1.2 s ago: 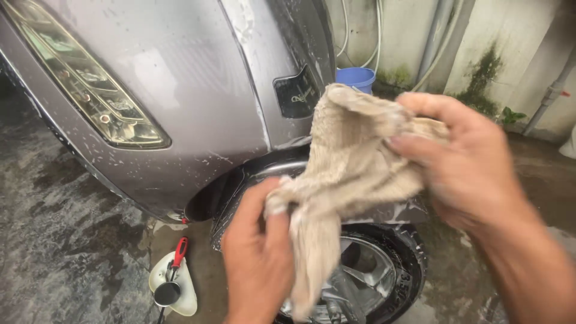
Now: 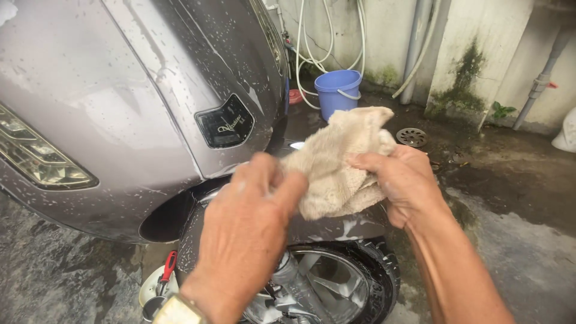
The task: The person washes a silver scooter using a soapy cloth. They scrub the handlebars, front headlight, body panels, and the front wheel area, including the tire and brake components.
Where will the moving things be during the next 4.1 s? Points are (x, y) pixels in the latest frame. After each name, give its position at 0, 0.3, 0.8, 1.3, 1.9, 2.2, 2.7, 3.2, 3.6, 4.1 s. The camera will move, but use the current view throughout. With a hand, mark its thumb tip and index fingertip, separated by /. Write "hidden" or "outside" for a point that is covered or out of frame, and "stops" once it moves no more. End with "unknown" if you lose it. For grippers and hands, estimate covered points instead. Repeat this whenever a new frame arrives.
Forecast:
beige soapy cloth: (340, 164) (331, 180) (332, 178) (306, 188) (308, 182) (395, 140) (302, 187) (184, 231) (247, 226) (306, 172)
left hand: (283, 201)/(290, 194) (281, 225)/(289, 216) (281, 204)/(296, 186) (256, 238)/(267, 210) (333, 292)/(329, 231) (269, 287)/(273, 264) (223, 249)/(186, 227) (129, 281)/(154, 247) (151, 273)/(164, 247) (243, 257)/(189, 239)
right hand: (344, 167)/(350, 158) (347, 163)/(353, 164) (358, 168)/(388, 136) (319, 174)/(332, 146) (292, 197)/(309, 149) (374, 119)/(386, 99) (291, 211)/(303, 150) (174, 276)/(155, 237) (241, 261)/(239, 214) (302, 178)/(310, 147)

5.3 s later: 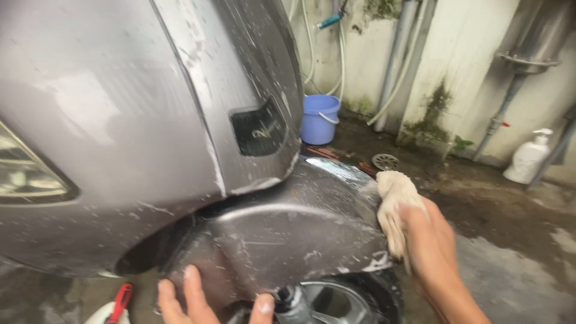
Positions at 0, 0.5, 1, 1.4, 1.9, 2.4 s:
beige soapy cloth: (398, 212) (394, 212) (375, 230) (316, 202) (250, 253) (202, 267)
right hand: (407, 226)/(400, 209) (407, 227)/(397, 208) (371, 244)/(380, 205) (305, 193)/(318, 162) (252, 272)/(277, 201) (324, 267)/(337, 183)

